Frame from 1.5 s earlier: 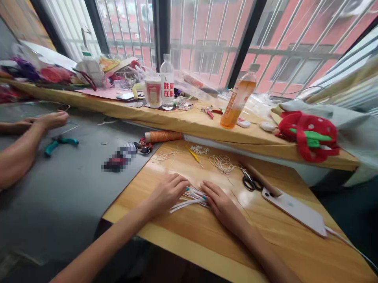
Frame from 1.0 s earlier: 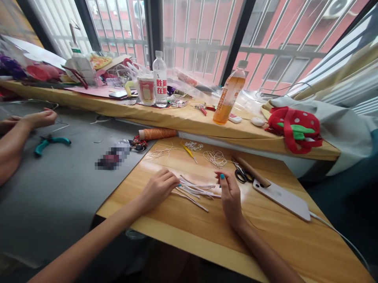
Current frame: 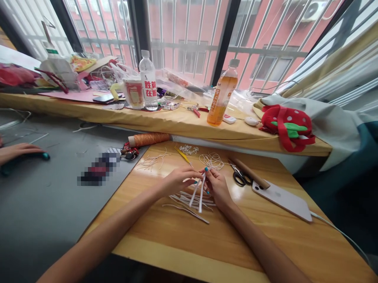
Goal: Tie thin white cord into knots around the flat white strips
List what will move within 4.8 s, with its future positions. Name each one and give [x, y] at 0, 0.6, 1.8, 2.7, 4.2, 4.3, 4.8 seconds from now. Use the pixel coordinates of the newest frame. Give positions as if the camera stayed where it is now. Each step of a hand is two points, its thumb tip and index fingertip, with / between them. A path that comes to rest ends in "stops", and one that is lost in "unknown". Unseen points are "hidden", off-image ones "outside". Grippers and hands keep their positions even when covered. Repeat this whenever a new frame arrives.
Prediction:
small bunch of flat white strips: [201, 187] [202, 188] [202, 186] [198, 179] [196, 176] stops
left hand: [196, 181]/[204, 179] [200, 180]/[205, 182] [199, 175]/[196, 170] [195, 170]/[192, 171] [195, 170]/[197, 172] stops
right hand: [205, 169]/[201, 173] [205, 172]/[201, 168] [198, 181]/[192, 181] [199, 182]/[196, 184] [197, 181]/[195, 185] [196, 182]/[195, 185] [196, 182]/[196, 188]

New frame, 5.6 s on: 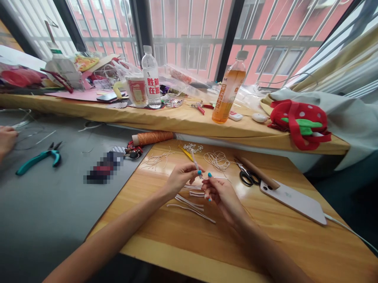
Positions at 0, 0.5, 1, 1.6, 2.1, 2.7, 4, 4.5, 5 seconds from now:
small bunch of flat white strips: [199, 171] [208, 175] [208, 173] [209, 173] [210, 172] [209, 174] [205, 177] [203, 182] [211, 177]
left hand: [202, 171]/[203, 172] [208, 183]/[202, 181] [200, 178]/[198, 181] [203, 182]/[208, 174] [202, 180]/[208, 173] [198, 178]/[206, 177] [201, 175]/[206, 175] [198, 181]/[196, 182] [203, 185]/[212, 180]
right hand: [207, 174]/[202, 183] [205, 177]/[205, 188] [215, 167]/[201, 183] [208, 175]/[206, 180] [209, 174]/[206, 177] [207, 176]/[205, 177] [212, 179]/[204, 179] [204, 183]/[202, 192] [214, 173]/[209, 170]

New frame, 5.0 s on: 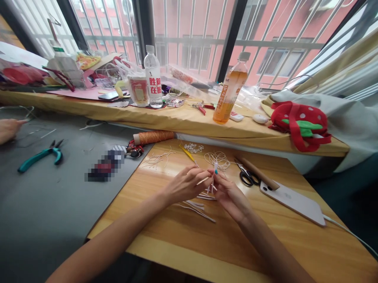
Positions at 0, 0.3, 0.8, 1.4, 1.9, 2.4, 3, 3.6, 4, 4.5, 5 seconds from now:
small bunch of flat white strips: [212, 177] [212, 177] [209, 176] [205, 179] [204, 177] [202, 175] [207, 174] [207, 182] [209, 185] [205, 176] [207, 181]
left hand: [204, 185]/[213, 180] [205, 183]/[209, 181] [205, 174]/[205, 175] [205, 174]/[202, 174] [204, 172]/[205, 168] [202, 170]/[201, 171] [205, 172]/[207, 166] [204, 173]/[206, 171] [205, 174]/[206, 178] [205, 174]/[205, 180] [204, 173]/[203, 174]
right hand: [215, 173]/[210, 170] [213, 174]/[208, 172] [207, 176]/[202, 180] [204, 181]/[203, 190] [204, 180]/[204, 192] [205, 179]/[207, 193] [208, 176]/[207, 188] [208, 178]/[203, 183] [206, 181]/[207, 189] [205, 177]/[202, 187] [207, 176]/[203, 177]

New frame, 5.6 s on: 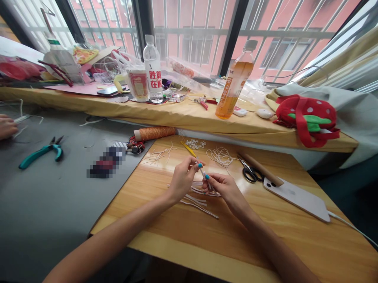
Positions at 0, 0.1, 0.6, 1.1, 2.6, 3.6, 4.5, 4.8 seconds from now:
small bunch of flat white strips: [204, 175] [203, 175] [201, 185] [203, 181] [206, 180] [207, 181] [207, 181] [213, 173]
left hand: [200, 164]/[201, 167] [200, 165]/[201, 168] [196, 173]/[199, 172] [196, 165]/[198, 168] [207, 168]/[205, 174] [207, 169]/[204, 174] [207, 168]/[208, 168] [206, 179]/[210, 172]
right hand: [205, 176]/[203, 183] [203, 179]/[202, 187] [199, 180]/[194, 186] [201, 179]/[196, 184] [205, 178]/[198, 179] [206, 177]/[200, 178] [206, 178]/[204, 181] [215, 170]/[212, 171]

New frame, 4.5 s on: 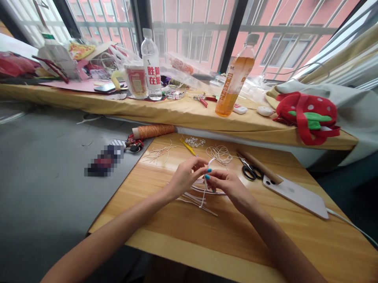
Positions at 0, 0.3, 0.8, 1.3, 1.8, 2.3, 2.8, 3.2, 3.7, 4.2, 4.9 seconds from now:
small bunch of flat white strips: [207, 179] [213, 171] [213, 170] [211, 169] [212, 170] [212, 170] [210, 173] [209, 175] [207, 172] stops
left hand: [207, 166]/[208, 166] [206, 177]/[210, 170] [207, 176]/[213, 172] [205, 168]/[207, 173] [209, 172]/[211, 171] [207, 173]/[211, 173] [208, 173]/[208, 172] [208, 174]/[207, 173] [207, 172]/[208, 167] [208, 171]/[210, 174] [206, 165]/[202, 173]
right hand: [206, 176]/[204, 179] [215, 168]/[211, 169] [213, 168]/[210, 170] [215, 169]/[209, 168] [214, 169]/[210, 168] [213, 170]/[209, 168] [211, 171]/[207, 175] [209, 174]/[207, 181] [206, 176]/[201, 177] [208, 176]/[204, 183] [209, 171]/[204, 177]

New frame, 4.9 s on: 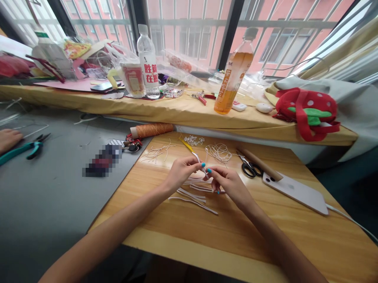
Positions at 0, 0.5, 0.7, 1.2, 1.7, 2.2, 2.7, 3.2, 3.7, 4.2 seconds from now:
left hand: [204, 163]/[201, 171] [206, 166]/[202, 170] [208, 168]/[203, 170] [205, 166]/[201, 171] [205, 167]/[202, 172] [203, 168]/[201, 173] [200, 154]/[201, 168] [207, 166]/[211, 170] [209, 166]/[212, 173] [203, 161]/[208, 168]
right hand: [208, 169]/[204, 175] [204, 176]/[200, 176] [205, 177]/[201, 176] [205, 176]/[202, 176] [204, 176]/[202, 176] [205, 177]/[201, 176] [210, 169]/[205, 173] [208, 171]/[204, 178] stops

